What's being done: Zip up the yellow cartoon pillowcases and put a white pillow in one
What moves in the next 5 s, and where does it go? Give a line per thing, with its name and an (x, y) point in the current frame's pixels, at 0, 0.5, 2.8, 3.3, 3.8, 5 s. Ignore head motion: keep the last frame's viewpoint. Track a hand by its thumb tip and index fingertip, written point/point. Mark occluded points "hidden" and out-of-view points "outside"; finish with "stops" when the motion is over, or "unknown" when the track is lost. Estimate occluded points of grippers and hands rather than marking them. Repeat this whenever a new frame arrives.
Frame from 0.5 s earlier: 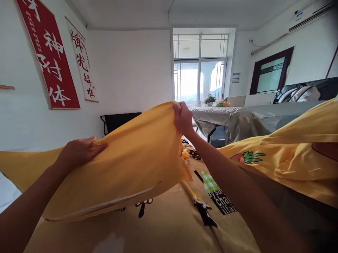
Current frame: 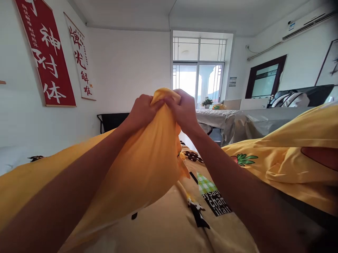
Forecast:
yellow cartoon pillowcase: (124, 179) (120, 177) (107, 205) (94, 211) (101, 210) (99, 212)
left hand: (164, 103)/(156, 112) (159, 93)/(150, 102) unknown
right hand: (164, 98)/(166, 101) (153, 155)/(152, 158) (164, 224)/(161, 222) (168, 188)/(170, 190) (153, 175)/(153, 167) (123, 201)/(120, 188)

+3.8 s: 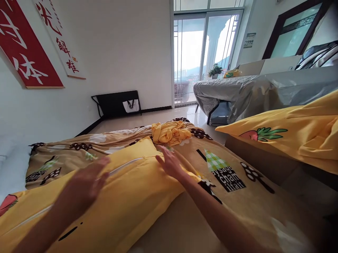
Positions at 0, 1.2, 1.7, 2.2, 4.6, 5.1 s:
yellow cartoon pillowcase: (106, 197) (102, 201) (89, 214) (77, 211) (111, 185) (110, 192)
white pillow: hidden (97, 186) (64, 238) (83, 226) hidden hidden
right hand: (158, 157)/(158, 149) (128, 187)/(123, 174) (142, 199)/(135, 183) (155, 217)/(158, 215) (196, 199)/(189, 190) (197, 199)/(192, 188)

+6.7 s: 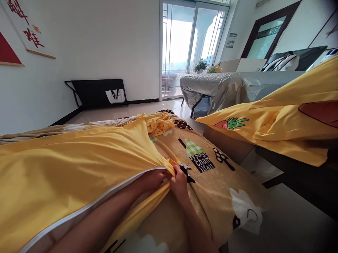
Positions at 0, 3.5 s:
right hand: (173, 177)/(170, 173) (167, 174)/(169, 175)

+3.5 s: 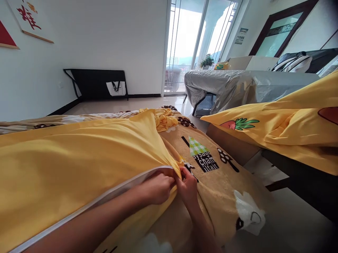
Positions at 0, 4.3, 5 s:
yellow cartoon pillowcase: (90, 172) (46, 21) (67, 54)
right hand: (173, 172)/(174, 173) outside unknown

